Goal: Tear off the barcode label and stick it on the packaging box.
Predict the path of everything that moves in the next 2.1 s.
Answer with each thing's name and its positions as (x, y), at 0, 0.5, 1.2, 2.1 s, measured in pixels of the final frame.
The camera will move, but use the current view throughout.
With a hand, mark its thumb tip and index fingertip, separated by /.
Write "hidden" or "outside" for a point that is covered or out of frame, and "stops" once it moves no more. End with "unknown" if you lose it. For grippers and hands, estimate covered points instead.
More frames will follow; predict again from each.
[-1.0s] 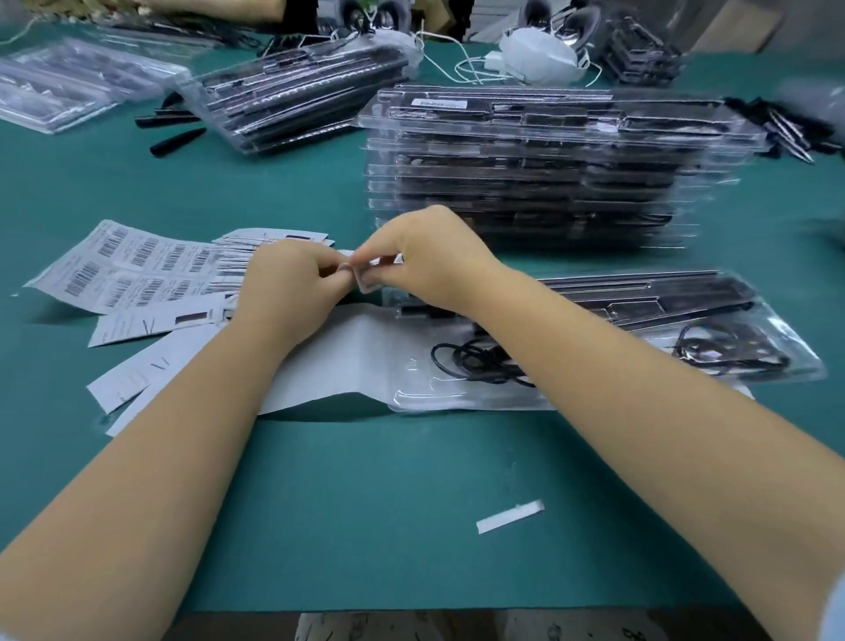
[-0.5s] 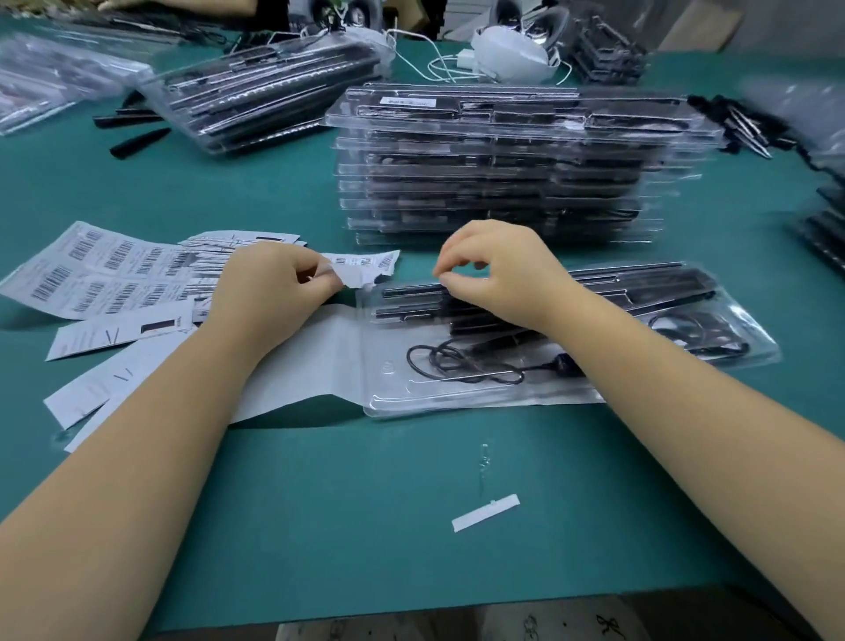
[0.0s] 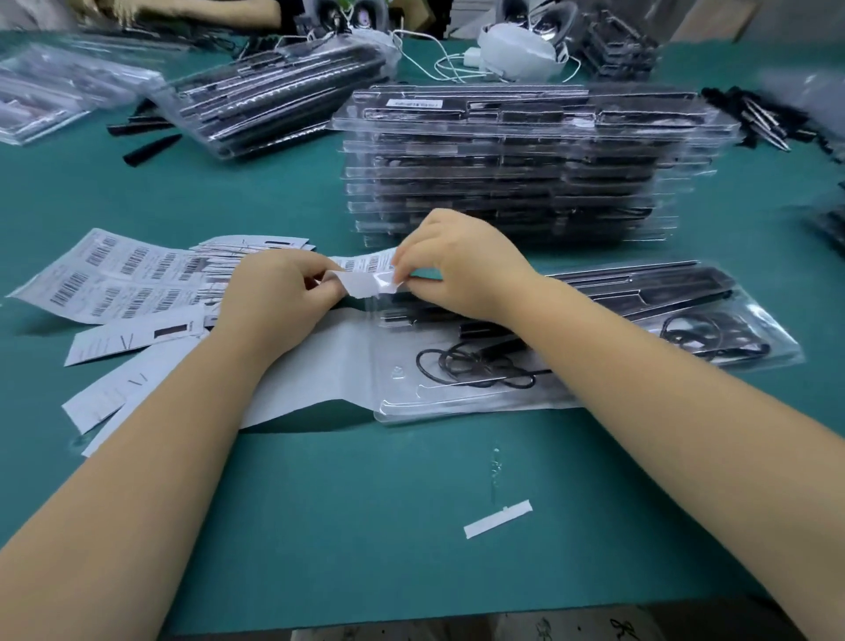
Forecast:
small white barcode label: (378, 262) (482, 255) (470, 357) (476, 358)
white label backing strip: (350, 275) (372, 285) stops
left hand: (332, 273)/(342, 284) (418, 251)/(411, 242) (459, 349)/(435, 366) (490, 366)/(467, 305)
right hand: (401, 277)/(395, 281) (490, 267)/(502, 262) (468, 353)/(506, 369) (494, 333)/(505, 334)

